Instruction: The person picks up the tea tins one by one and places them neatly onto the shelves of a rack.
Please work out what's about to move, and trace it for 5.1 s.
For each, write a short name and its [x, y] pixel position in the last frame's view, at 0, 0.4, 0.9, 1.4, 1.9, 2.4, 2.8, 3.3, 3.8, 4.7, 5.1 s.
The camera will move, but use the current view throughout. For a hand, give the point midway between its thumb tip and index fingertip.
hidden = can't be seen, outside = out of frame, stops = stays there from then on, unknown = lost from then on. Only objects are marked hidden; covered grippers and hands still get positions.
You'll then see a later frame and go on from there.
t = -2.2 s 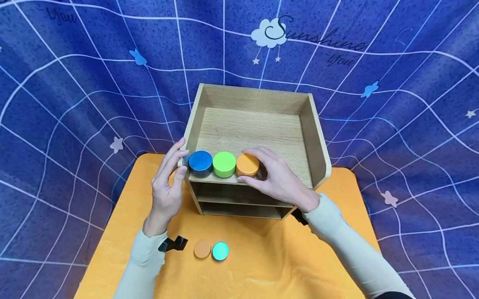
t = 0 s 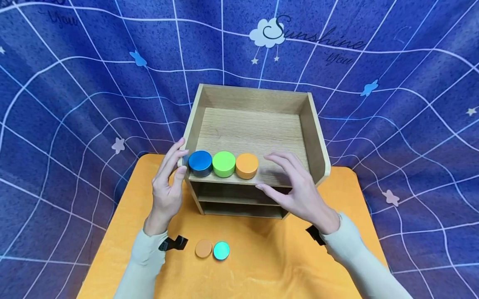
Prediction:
right hand: [257, 172] [261, 188] [251, 208] [237, 224] [229, 235] [223, 240] [218, 244] [218, 247] [215, 252] stops

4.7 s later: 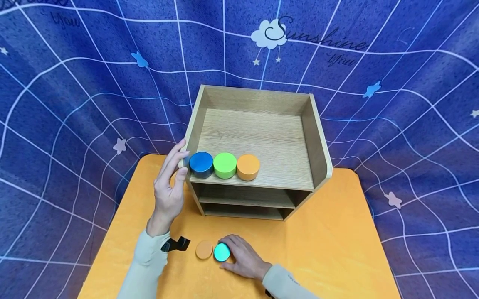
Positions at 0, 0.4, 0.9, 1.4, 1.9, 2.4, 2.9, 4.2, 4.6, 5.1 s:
shiny blue round tea tin: [222, 252] [222, 252] [222, 252] [223, 251] [226, 250] [233, 248] [241, 247] [254, 244] [259, 241] [266, 232]
right hand: [214, 253] [213, 254] [213, 253] [214, 252] [218, 251] [225, 248] [233, 248] [246, 244] [252, 240] [257, 232]

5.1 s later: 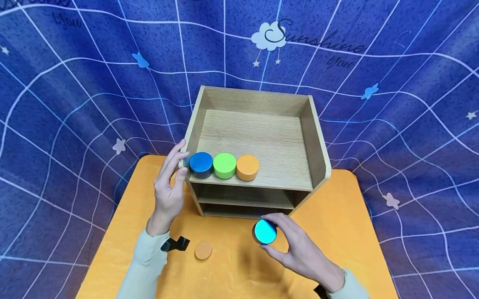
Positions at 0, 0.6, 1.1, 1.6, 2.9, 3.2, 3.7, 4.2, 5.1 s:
shiny blue round tea tin: [265, 232] [277, 201] [277, 178] [274, 171] [270, 170] stops
right hand: [257, 232] [269, 202] [269, 179] [267, 171] [265, 168] [268, 173] [244, 214] [229, 236] [205, 252]

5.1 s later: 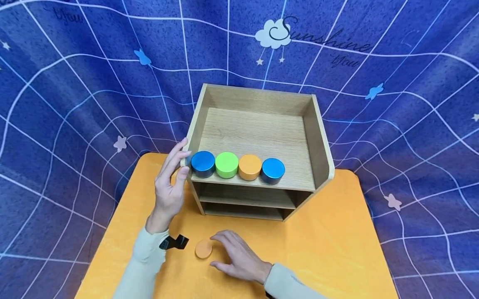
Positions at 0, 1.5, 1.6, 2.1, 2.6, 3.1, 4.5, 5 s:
orange round tea tin: [203, 248] [203, 249] [203, 249] [204, 249] [204, 248] [217, 245] [264, 231] [284, 217]
right hand: [206, 251] [195, 251] [195, 250] [195, 250] [196, 249] [208, 246] [254, 232] [275, 217]

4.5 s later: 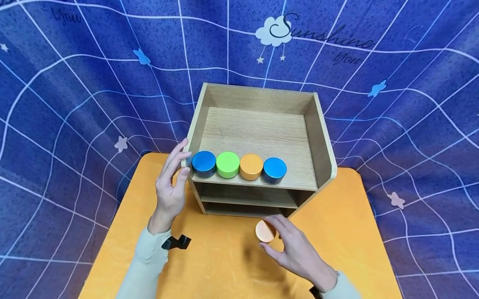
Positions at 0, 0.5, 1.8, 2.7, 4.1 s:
orange round tea tin: [266, 231] [286, 218] [299, 176] stops
right hand: [256, 232] [277, 217] [293, 174] [290, 170] [296, 189]

